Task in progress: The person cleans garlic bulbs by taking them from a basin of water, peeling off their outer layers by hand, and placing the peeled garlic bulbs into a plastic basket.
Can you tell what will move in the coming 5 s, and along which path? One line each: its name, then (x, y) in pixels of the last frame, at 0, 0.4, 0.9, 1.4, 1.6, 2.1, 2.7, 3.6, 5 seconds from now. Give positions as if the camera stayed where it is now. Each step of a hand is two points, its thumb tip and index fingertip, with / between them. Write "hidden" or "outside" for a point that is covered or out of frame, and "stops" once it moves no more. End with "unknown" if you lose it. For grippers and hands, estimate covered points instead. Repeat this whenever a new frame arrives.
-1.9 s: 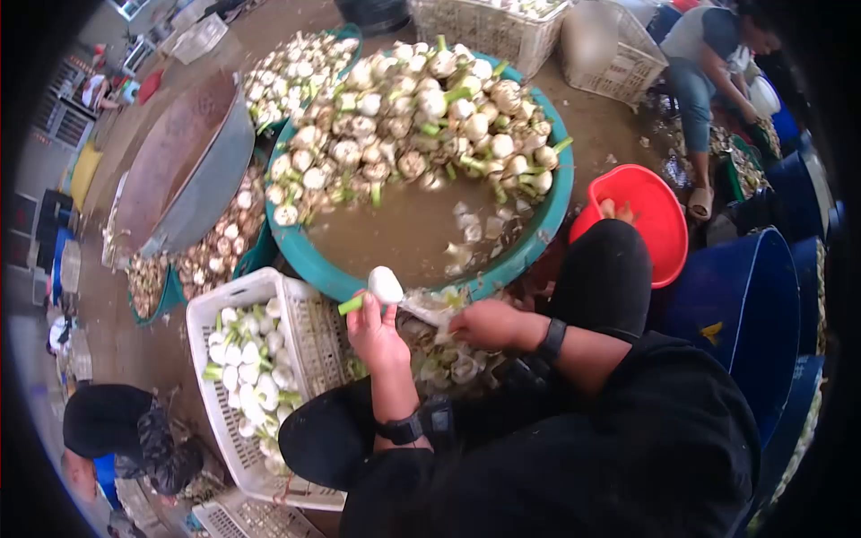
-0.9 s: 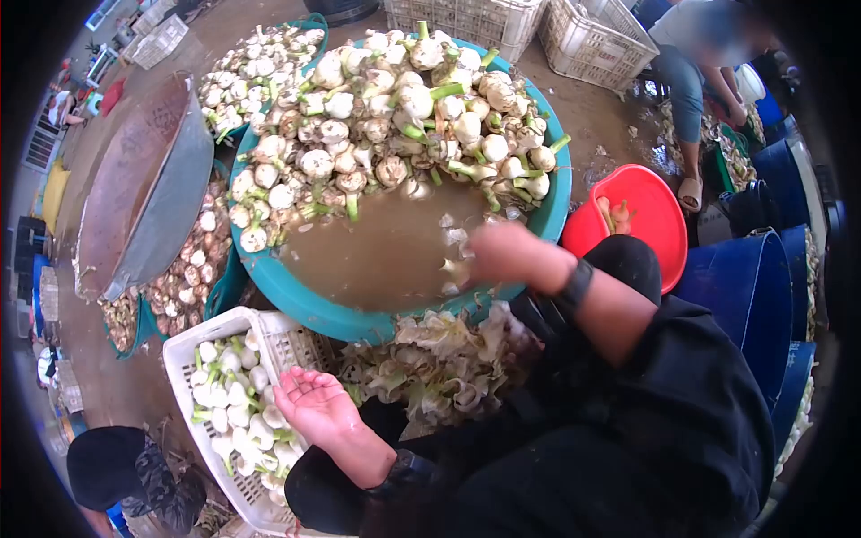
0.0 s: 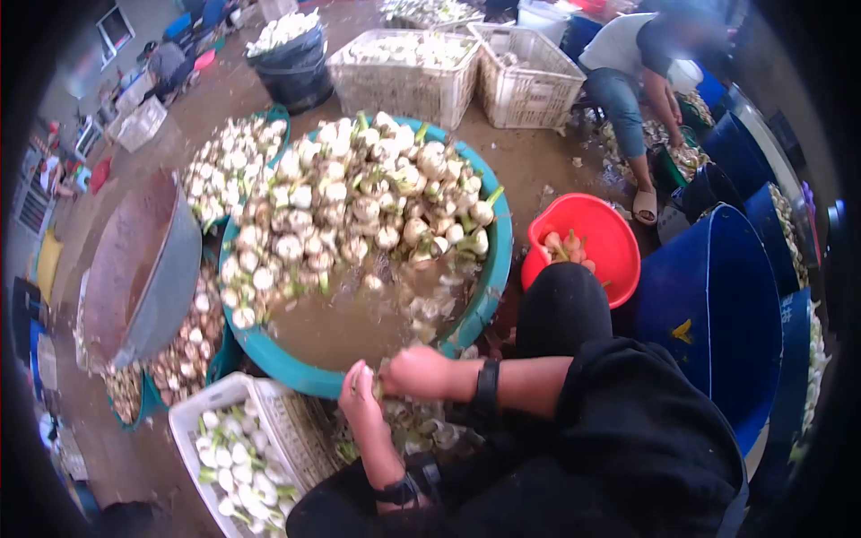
garlic bulb with green stem: (375, 383) (382, 378) (336, 375) (330, 389) (339, 388) (339, 393) (263, 455) hidden hidden
garlic bulb with green stem: hidden hidden hidden hidden hidden hidden (367, 356) (356, 382) (336, 396)
left hand: (361, 367)/(359, 358) (394, 378)/(378, 357) (321, 390)/(333, 376) (312, 396)/(327, 384) (316, 392)/(329, 383) (326, 394)/(337, 385) (266, 453)/(274, 438) (339, 367)/(351, 364) (319, 401)/(330, 396)
right hand: (390, 380)/(397, 375) (390, 366)/(402, 370) (420, 366)/(410, 365) (357, 392)/(366, 388) (364, 379)/(369, 375) (371, 390)/(370, 385) (388, 352)/(388, 349) (379, 383)/(391, 381) (407, 350)/(398, 350)

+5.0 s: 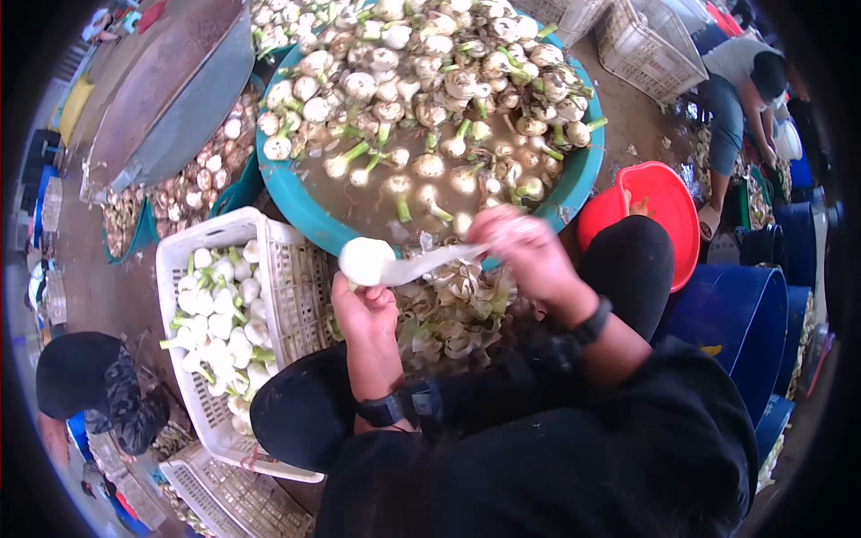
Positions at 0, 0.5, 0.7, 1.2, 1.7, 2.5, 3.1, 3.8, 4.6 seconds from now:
garlic bulb with green stem: (366, 261) (354, 284) (219, 325) hidden hidden hidden hidden hidden hidden
garlic bulb with long stem: hidden hidden hidden (389, 255) (402, 263) (407, 256) (410, 252) (457, 274) hidden
left hand: (341, 261)/(357, 259) (313, 283)/(337, 270) (227, 347)/(253, 308) (368, 225)/(387, 229) (390, 242)/(403, 224) (379, 235)/(401, 222) (400, 256)/(399, 231) (419, 239)/(449, 246) (439, 242)/(440, 240)
right hand: (492, 231)/(479, 228) (400, 262)/(404, 268) (432, 186)/(436, 192) (406, 263)/(418, 262) (425, 269)/(425, 273) (429, 249)/(424, 269) (455, 251)/(441, 255) (458, 279)/(453, 293) (545, 260)/(556, 258)

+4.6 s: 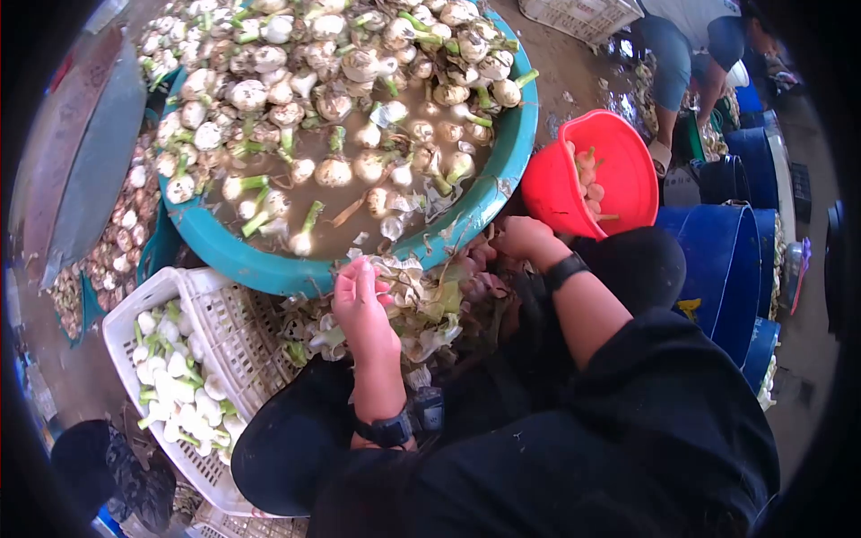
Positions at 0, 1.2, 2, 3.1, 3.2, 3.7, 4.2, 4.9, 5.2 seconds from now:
garlic bulb with long stem: hidden (448, 332) (455, 305) (503, 238) (619, 207) hidden hidden hidden hidden
small garlic bulb with green stem: hidden hidden hidden hidden hidden (368, 209) (404, 271) (398, 265) (352, 271)
left hand: (364, 261)/(366, 257) (460, 333)/(448, 291) (478, 313)/(439, 271) (464, 280)/(412, 237) (423, 267)/(389, 239) (360, 237)/(356, 235) (386, 249)/(408, 249) (369, 257)/(374, 244) (327, 257)/(350, 255)
right hand: (492, 241)/(503, 235) (483, 346)/(483, 326) (494, 314)/(489, 299) (525, 202)/(478, 212) (578, 163)/(536, 150) (388, 216)/(400, 218) (429, 268)/(421, 281) (465, 279)/(451, 279) (510, 260)/(500, 244)

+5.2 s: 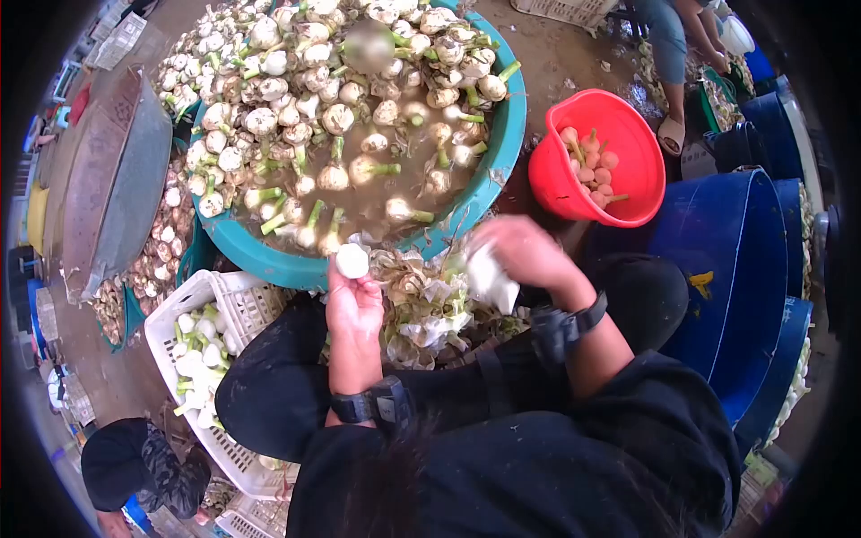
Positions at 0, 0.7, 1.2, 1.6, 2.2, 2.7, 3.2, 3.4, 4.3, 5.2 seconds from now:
garlic bulb with green stem: (398, 211) (363, 219) (385, 261) (407, 261) (344, 262) (279, 286) hidden hidden hidden hidden
garlic bulb with green stem: hidden hidden hidden hidden hidden hidden (403, 212) (421, 251) (365, 257) (398, 262)
left hand: (330, 250)/(350, 248) (319, 242)/(336, 239) (359, 242)/(371, 228) (405, 267)/(400, 237) (313, 252)/(334, 251) (256, 282)/(271, 271) (331, 244)/(350, 246) (393, 242)/(408, 233) (345, 260)/(357, 238) (377, 254)/(392, 238)
right hand: (483, 239)/(478, 226) (371, 228)/(387, 230) (400, 251)/(398, 274) (418, 231)/(412, 243) (448, 248)/(462, 250) (417, 267)/(440, 258) (405, 192)/(397, 190) (415, 226)/(406, 229) (467, 255)/(478, 256) (417, 262)/(406, 243)

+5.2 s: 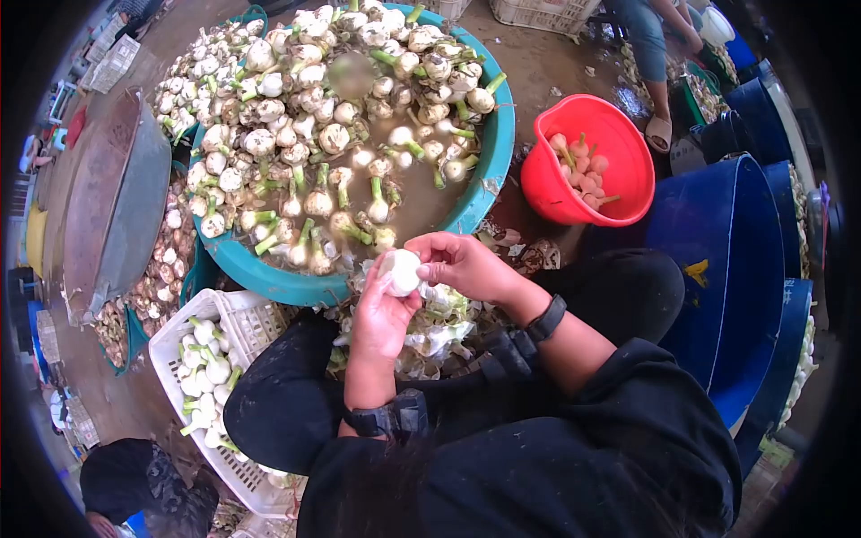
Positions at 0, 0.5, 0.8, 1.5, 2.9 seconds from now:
left hand: (379, 264)/(393, 249) (393, 271)/(387, 251) (383, 293)/(394, 248) (352, 257)/(348, 252) (379, 280)/(376, 258)
right hand: (418, 270)/(406, 253) (415, 270)/(417, 267) (463, 239)/(465, 236) (393, 214)/(385, 205) (410, 265)/(400, 264)

